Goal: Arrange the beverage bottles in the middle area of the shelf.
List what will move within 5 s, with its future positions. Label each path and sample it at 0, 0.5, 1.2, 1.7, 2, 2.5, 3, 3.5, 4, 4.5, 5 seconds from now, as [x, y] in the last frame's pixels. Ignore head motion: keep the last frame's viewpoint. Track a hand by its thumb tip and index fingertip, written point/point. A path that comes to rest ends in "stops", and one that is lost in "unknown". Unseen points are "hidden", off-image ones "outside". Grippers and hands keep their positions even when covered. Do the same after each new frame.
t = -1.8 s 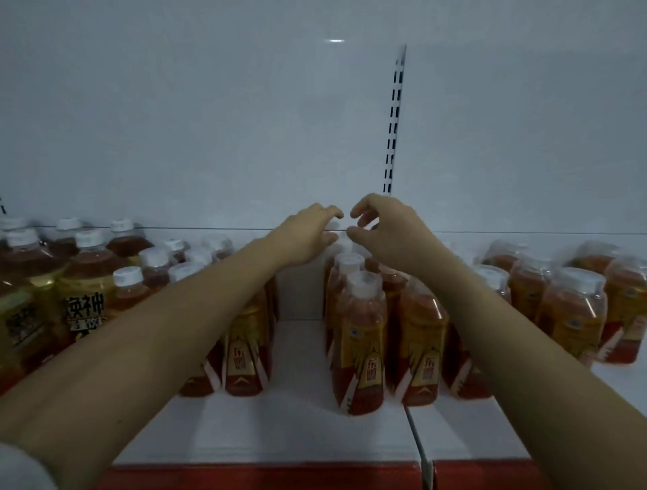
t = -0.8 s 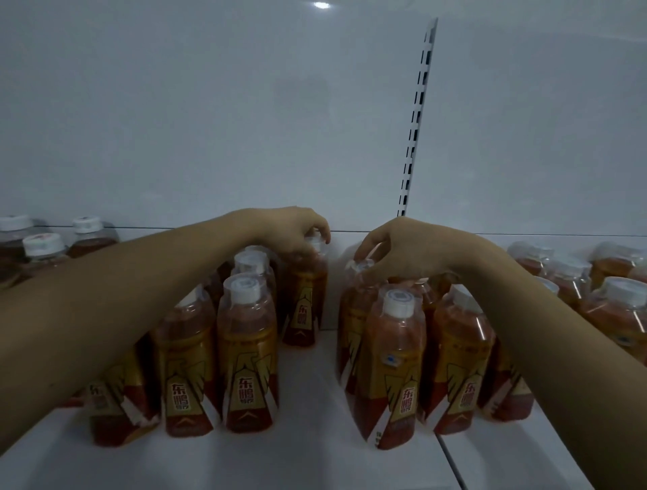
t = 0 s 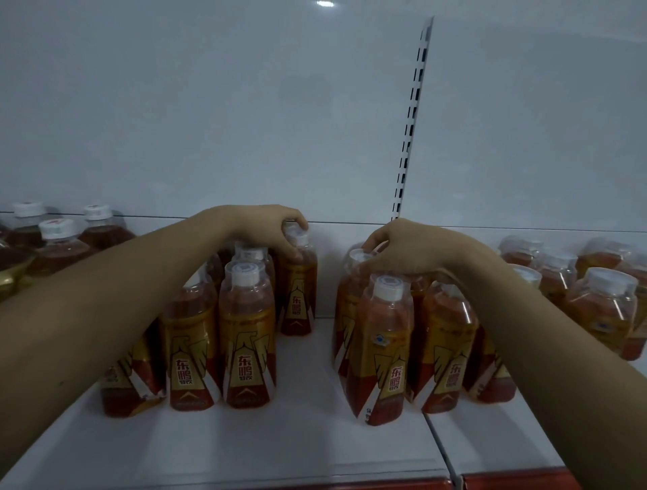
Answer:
small amber drink bottle: [296, 282] [295, 283] [300, 244] [300, 244] [300, 244] hidden hidden hidden hidden hidden hidden
small amber drink bottle: [350, 308] [325, 301] [298, 307] [298, 307] [298, 307] [298, 307] [298, 307] [298, 307] hidden hidden hidden
small amber drink bottle: [380, 353] [380, 353] [380, 353] [383, 346] [377, 342] [302, 325] [297, 328] [314, 337] stops
small amber drink bottle: hidden hidden hidden [381, 274] [381, 274] [381, 274] [381, 274] [381, 274] [381, 274] [383, 273] [359, 281]
small amber drink bottle: [420, 289] [420, 289] [420, 289] [420, 289] [420, 289] [420, 289] [420, 289] [420, 289] [420, 289] [405, 308] [405, 308]
left hand: [302, 256]/[307, 230] [299, 251]/[305, 227] [311, 200]/[306, 203] [287, 359]/[272, 315] [280, 361]/[270, 309] [281, 359]/[266, 308] [284, 369]/[273, 314] [347, 379]/[358, 353] [380, 241]/[386, 220] [397, 252]/[404, 236] [357, 247]/[375, 232]
right hand: [352, 267]/[363, 265] [322, 254]/[334, 252] [315, 203]/[330, 182] [370, 390]/[416, 332] [364, 396]/[405, 337] [286, 371]/[311, 346] [288, 377]/[298, 345] [477, 322]/[457, 313] [408, 252]/[410, 251] [405, 267]/[398, 258] [405, 261]/[404, 256]

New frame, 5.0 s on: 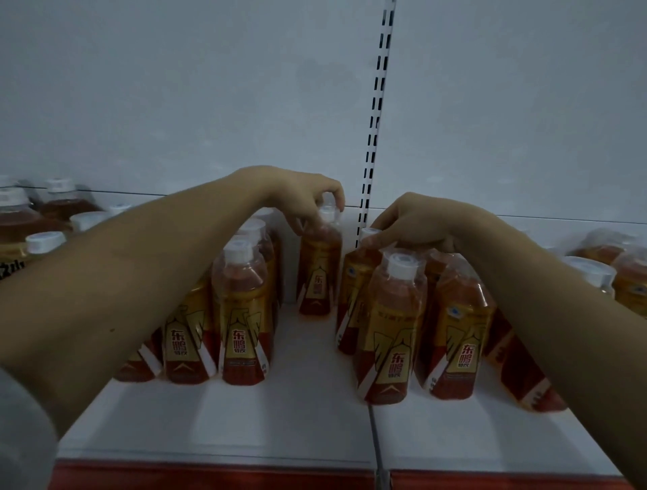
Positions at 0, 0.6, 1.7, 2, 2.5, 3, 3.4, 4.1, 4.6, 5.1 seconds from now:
small amber drink bottle: [318, 265] [294, 270] [299, 235] [300, 225] [300, 225] [300, 225] [300, 225] hidden hidden hidden
small amber drink bottle: [356, 293] [320, 283] [275, 301] stops
small amber drink bottle: [390, 330] [390, 330] [390, 330] [390, 329] [334, 323] [300, 310] [302, 309] [303, 315] stops
small amber drink bottle: [436, 293] [436, 293] [436, 293] [436, 293] [436, 293] [436, 293] [436, 293] [436, 293] [436, 293] [468, 272]
left hand: [317, 229]/[339, 213] [303, 234]/[319, 211] [300, 205]/[317, 171] [289, 327]/[269, 260] [275, 365]/[251, 299] [272, 354]/[253, 300] [282, 362]/[271, 307] [351, 381]/[363, 330] [413, 223]/[420, 202] [433, 237]/[440, 215]
right hand: [360, 244]/[366, 239] [319, 239]/[322, 229] [374, 204]/[380, 180] [369, 319]/[438, 263] [314, 389]/[344, 329] [278, 366]/[309, 334] [286, 361]/[311, 339] [463, 293]/[466, 274] [443, 227]/[445, 226] [444, 244]/[438, 236]

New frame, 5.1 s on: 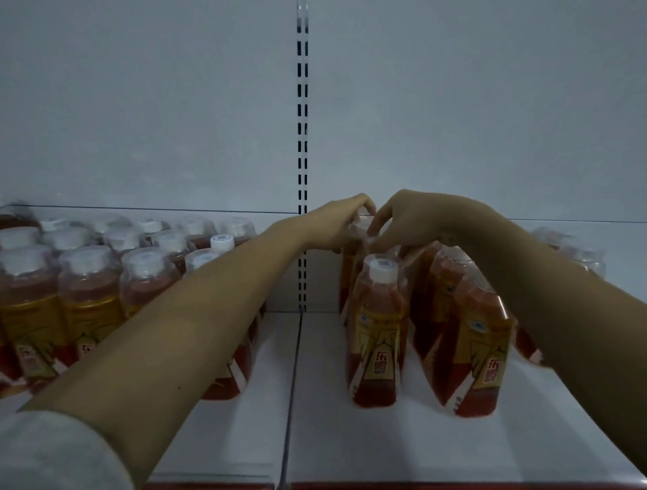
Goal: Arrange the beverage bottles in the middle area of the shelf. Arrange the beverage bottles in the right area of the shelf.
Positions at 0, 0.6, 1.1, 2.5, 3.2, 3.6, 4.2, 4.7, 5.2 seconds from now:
small amber drink bottle: [353, 263] [285, 280] [267, 246] [282, 238] stops
small amber drink bottle: [363, 278] [306, 289] [266, 301] [253, 280] stops
small amber drink bottle: [377, 333] [377, 333] [377, 333] [342, 337] [269, 324] [270, 323] [271, 331] stops
small amber drink bottle: [420, 278] [420, 278] [420, 278] [420, 278] [420, 278] [420, 278] [420, 278] [420, 278] [434, 258]
small amber drink bottle: [438, 298] [438, 298] [438, 298] [438, 298] [438, 298] [438, 298] [438, 298] [438, 298] [463, 277]
left hand: [364, 242]/[373, 219] [289, 238]/[304, 219] [272, 231]/[271, 228] [250, 348]/[220, 289] [245, 369]/[232, 314] [250, 377]/[251, 323] [268, 385]/[282, 367] [421, 237]/[431, 219] [435, 244]/[465, 226]
right hand: [367, 249]/[366, 241] [299, 243]/[310, 234] [259, 251]/[269, 243] [312, 375]/[357, 307] [253, 364]/[270, 314] [270, 383]/[281, 317] [383, 353]/[377, 333] [522, 229]/[511, 226] [468, 254]/[458, 238]

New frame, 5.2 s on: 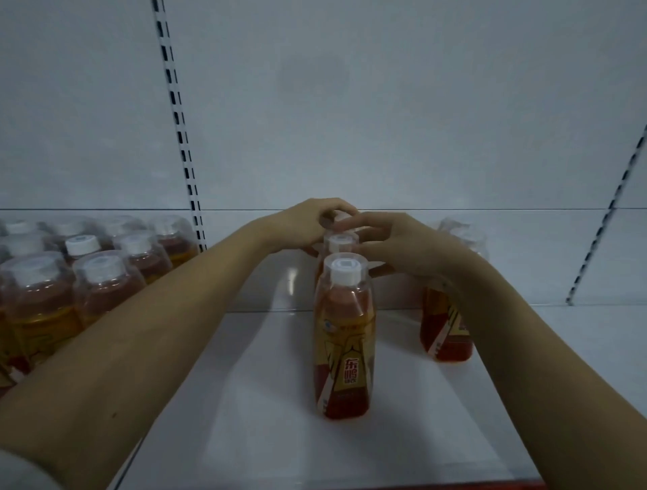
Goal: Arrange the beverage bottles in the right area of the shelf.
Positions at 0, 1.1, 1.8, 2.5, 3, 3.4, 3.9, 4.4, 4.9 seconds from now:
small amber drink bottle: [329, 253] [293, 261] [229, 276] [199, 252] [209, 254] [217, 256] [226, 259] stops
small amber drink bottle: [333, 273] [356, 265] [247, 269] [198, 301] [207, 301] [209, 279] stops
small amber drink bottle: [345, 338] [345, 338] [345, 338] [345, 338] [345, 338] [345, 338] [342, 341] [255, 322] [182, 336]
left hand: [329, 238]/[359, 219] [299, 231]/[309, 211] [225, 247]/[237, 217] [164, 208]/[193, 217] [180, 247]/[200, 220] [195, 238]/[216, 213] [365, 335]/[344, 243] [268, 304]/[265, 228] [181, 323]/[182, 243]
right hand: [340, 249]/[332, 232] [346, 238]/[347, 224] [234, 198]/[236, 184] [183, 247]/[192, 233] [196, 319]/[216, 279] [275, 286]/[238, 280] [335, 379]/[352, 328] [241, 372]/[272, 307] [171, 378]/[214, 319]

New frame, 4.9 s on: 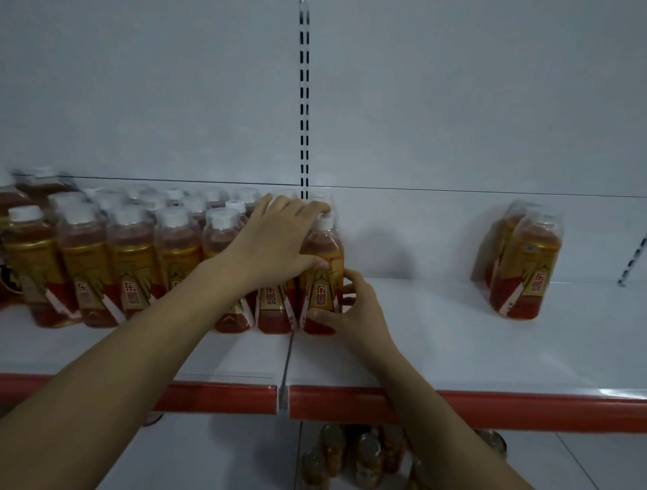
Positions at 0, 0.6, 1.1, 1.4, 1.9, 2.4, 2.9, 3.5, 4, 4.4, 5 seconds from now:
small amber drink bottle: [526, 266] [526, 266] [526, 266] [535, 262] [527, 248] [401, 242] [357, 242] stops
small amber drink bottle: [504, 242] [504, 242] [504, 242] [504, 242] [504, 242] [504, 242] [504, 242] [504, 242] [504, 242] [522, 250] [508, 251]
left hand: [331, 262]/[327, 205] [371, 285]/[380, 251] [512, 268]/[499, 238] [569, 249]/[556, 189] [555, 231]/[548, 183] [412, 232]/[416, 176] [356, 220]/[365, 187] [373, 205]/[381, 176] [495, 199]/[489, 183] [537, 229]/[533, 187] [530, 240]/[533, 198]
right hand: [309, 308]/[334, 269] [400, 304]/[394, 302] [551, 284]/[570, 282] [516, 304]/[532, 271] [516, 281]/[532, 252] [393, 266]/[405, 235] [347, 261]/[365, 238] [353, 258]/[372, 238] [505, 212]/[505, 205] [510, 251]/[538, 231] [511, 282]/[519, 255]

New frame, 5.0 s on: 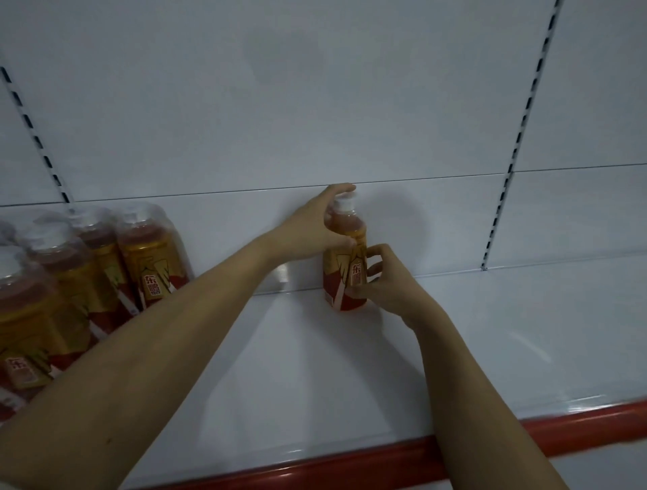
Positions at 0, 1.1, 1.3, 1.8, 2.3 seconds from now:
small amber drink bottle: [345, 254] [211, 269] [170, 283] [152, 293] [142, 290]
left hand: [352, 242]/[355, 190] [206, 264]/[209, 188] [151, 273]/[149, 203] [127, 275]/[138, 213] [96, 240]/[104, 190]
right hand: [346, 291]/[361, 255] [193, 317]/[222, 278] [140, 333]/[181, 290] [123, 340]/[161, 298] [121, 342]/[166, 295]

